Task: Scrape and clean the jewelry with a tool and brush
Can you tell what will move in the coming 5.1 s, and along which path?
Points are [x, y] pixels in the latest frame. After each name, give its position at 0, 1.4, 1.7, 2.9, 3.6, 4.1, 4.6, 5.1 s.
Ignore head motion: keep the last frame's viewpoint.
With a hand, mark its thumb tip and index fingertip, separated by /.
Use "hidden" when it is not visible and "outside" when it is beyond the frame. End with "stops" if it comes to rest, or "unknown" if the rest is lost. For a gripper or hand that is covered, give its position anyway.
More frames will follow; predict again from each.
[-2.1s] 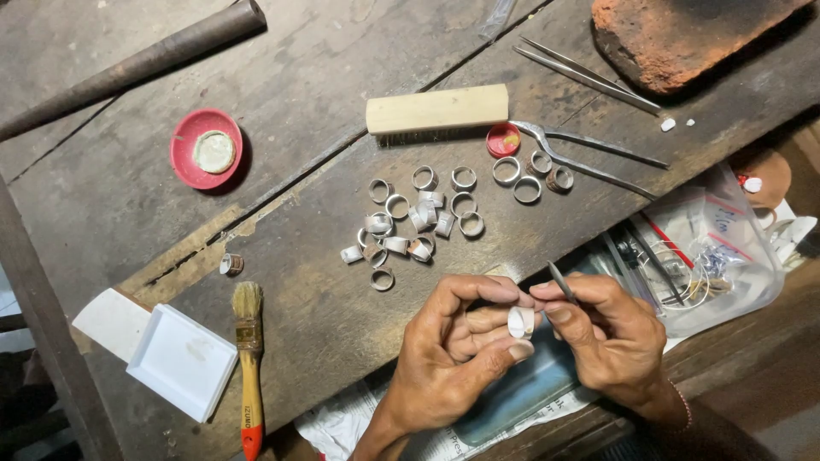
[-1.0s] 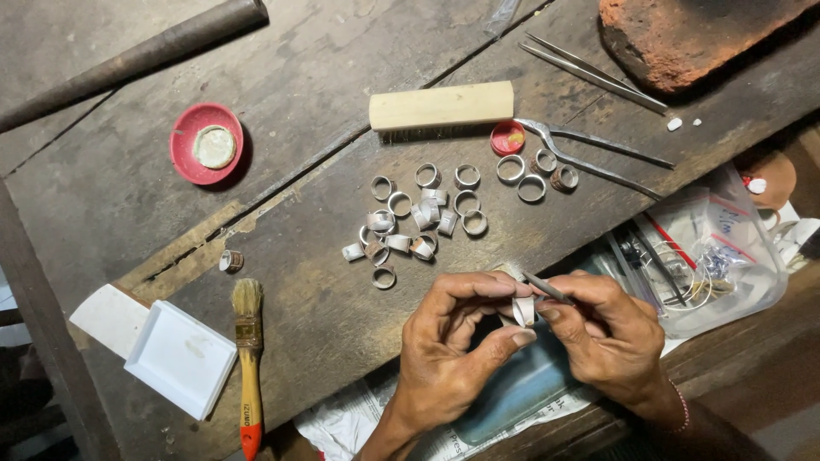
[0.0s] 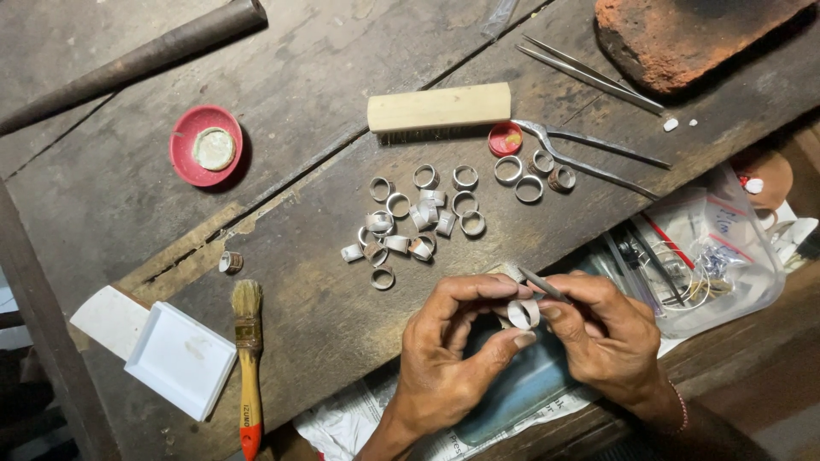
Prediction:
small metal file: [541, 283] [523, 304] [520, 303] [549, 256] [562, 236] [557, 239] [573, 248] [568, 248]
wide silver ring: [523, 314] [488, 289] [487, 287] [489, 319] [429, 312] [390, 308] stops
left hand: [529, 336]/[511, 290] [493, 304]/[454, 243] [493, 303]/[455, 248] [505, 335]/[499, 316] [440, 295]/[417, 285] [458, 390]/[453, 373] [668, 431]/[661, 405] [684, 328]/[671, 311]
right hand: [546, 307]/[546, 284] [583, 336]/[544, 313] [567, 334]/[535, 306] [567, 296]/[562, 261] [571, 276]/[566, 237] [564, 293]/[564, 230] [577, 287]/[575, 246] [575, 288]/[571, 238]

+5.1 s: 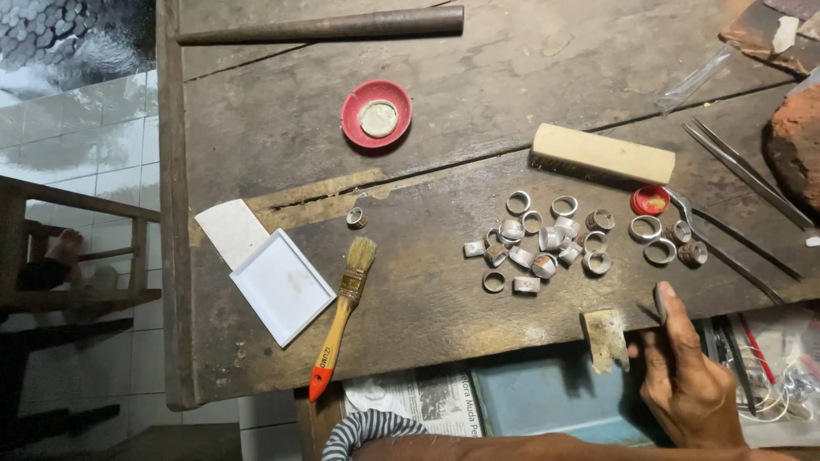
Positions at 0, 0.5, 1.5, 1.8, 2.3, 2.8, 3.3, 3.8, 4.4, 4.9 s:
small metal file: [660, 303] [655, 304] [636, 309] [625, 311] [628, 310] [630, 310] [628, 307] stops
wide silver ring: hidden hidden [466, 259] [541, 297] [537, 291] [540, 299] [538, 300] [545, 299] stops
right hand: [651, 344]/[670, 294] [650, 340]/[665, 294] [629, 349]/[647, 303] [624, 346]/[641, 302] [619, 343]/[642, 302] [623, 341]/[640, 300] stops

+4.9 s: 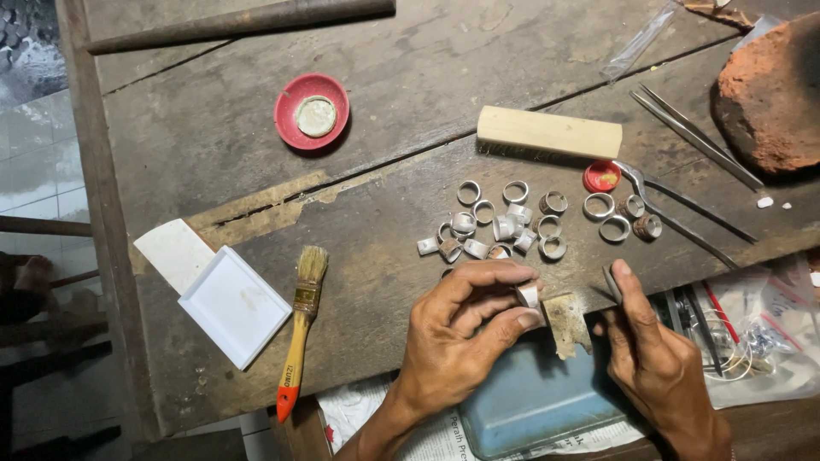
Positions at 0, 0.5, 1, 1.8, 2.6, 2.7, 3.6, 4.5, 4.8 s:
small metal file: [611, 284] [610, 284] [608, 286] [602, 306] [590, 313] [580, 311] stops
wide silver ring: [528, 297] [528, 297] [540, 302] [578, 298] [577, 300] [575, 298] [581, 297] stops
left hand: [531, 316]/[525, 278] [531, 316]/[526, 278] [552, 320]/[552, 285] [579, 315]/[567, 250] [574, 315]/[572, 255] [573, 316]/[575, 256] [582, 317]/[566, 258] stops
right hand: [607, 320]/[624, 274] [609, 321]/[623, 273] [610, 317]/[623, 274] [616, 353]/[623, 319] [629, 356]/[612, 322] [623, 358]/[605, 323] stops

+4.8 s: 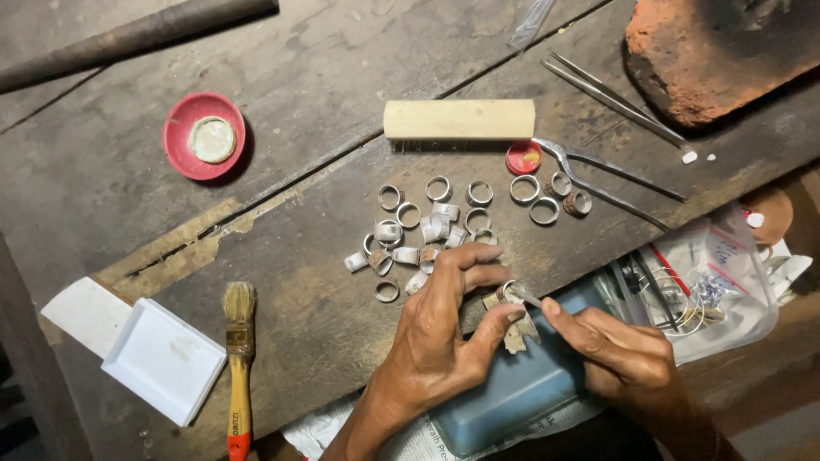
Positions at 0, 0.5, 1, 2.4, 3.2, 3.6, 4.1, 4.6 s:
small metal file: [527, 296] [516, 286] [522, 288] [509, 275] [522, 288] [506, 274] [540, 272] [579, 315]
wide silver ring: [512, 292] [515, 294] [513, 285] [511, 289] [512, 284] [510, 288] [511, 291] [547, 335]
left hand: [517, 308]/[493, 252] [518, 307]/[494, 252] [515, 304]/[495, 250] [514, 304]/[491, 252] [517, 304]/[494, 250] [514, 303]/[492, 249] [516, 311]/[492, 248] [525, 343]/[532, 328]
right hand: [574, 330]/[546, 304] [571, 317]/[536, 297] [573, 320]/[539, 300] [565, 316]/[530, 294] [571, 321]/[535, 300] [564, 321]/[529, 296] [558, 311]/[566, 273] [559, 339]/[564, 311]

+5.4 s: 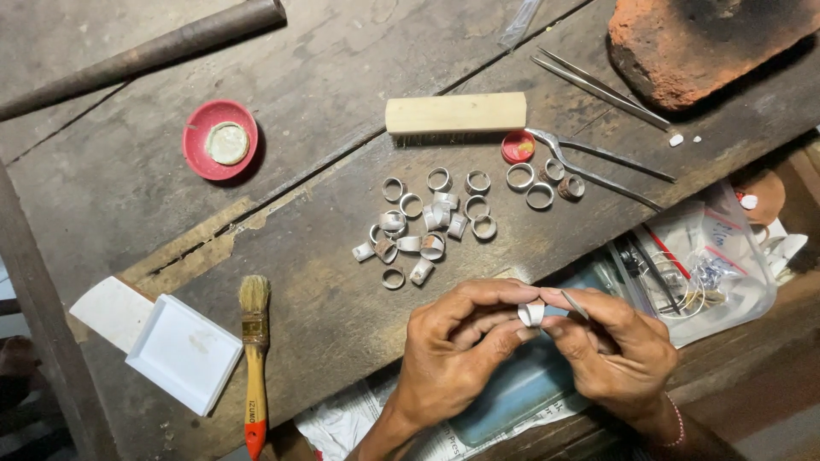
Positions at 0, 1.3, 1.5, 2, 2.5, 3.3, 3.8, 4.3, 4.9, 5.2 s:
small metal file: [574, 305] [565, 291] [568, 290] [578, 282] [570, 275] [559, 277] [554, 281] [559, 307] [562, 314] [560, 317]
wide silver ring: [532, 312] [534, 305] [535, 311] [547, 317] [521, 305] [513, 303] [516, 307] [523, 308] [538, 312] [534, 314]
left hand: [527, 332]/[527, 297] [526, 325]/[524, 292] [524, 319]/[522, 298] [547, 339]/[546, 287] [523, 332]/[512, 296] [517, 323]/[501, 281] [515, 322]/[505, 282] [524, 333]/[517, 292] [533, 341]/[526, 299] [534, 341]/[524, 300]
right hand: [549, 322]/[559, 296] [554, 316]/[552, 286] [557, 313]/[553, 287] [564, 301]/[564, 283] [563, 300]/[559, 281] [556, 303]/[550, 283] [552, 306]/[548, 286] [549, 324]/[552, 297] [549, 331]/[553, 301] [545, 325]/[550, 307]

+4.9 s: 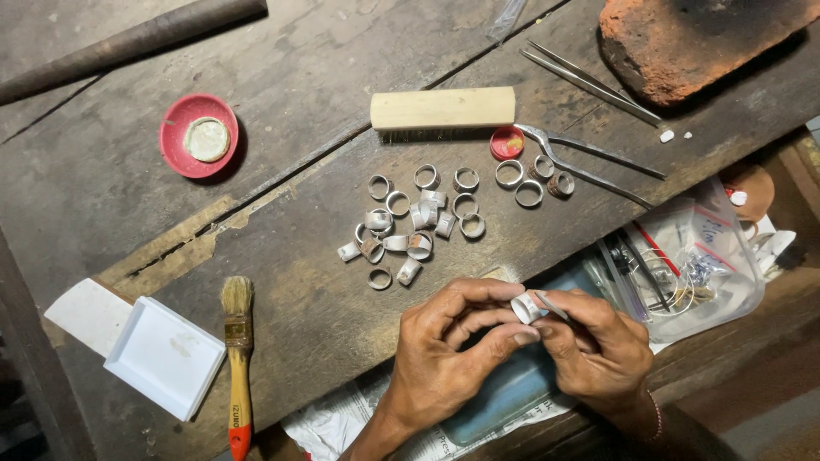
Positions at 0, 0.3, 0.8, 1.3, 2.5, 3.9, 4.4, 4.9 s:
small metal file: [553, 307] [552, 310] [549, 282] [535, 277] [513, 289] [521, 250] [508, 281] [517, 289]
wide silver ring: [529, 306] [526, 308] [496, 298] [504, 292] [511, 281] stops
left hand: [524, 335]/[517, 293] [525, 335]/[516, 294] [502, 304]/[499, 275] [517, 307]/[496, 281] [514, 307]/[507, 290] stops
right hand: [541, 325]/[545, 295] [536, 319]/[542, 300] [556, 311]/[545, 279] [553, 314]/[548, 274] [563, 327]/[533, 304] [563, 297]/[545, 266] [561, 322]/[532, 294] [564, 322]/[534, 297]

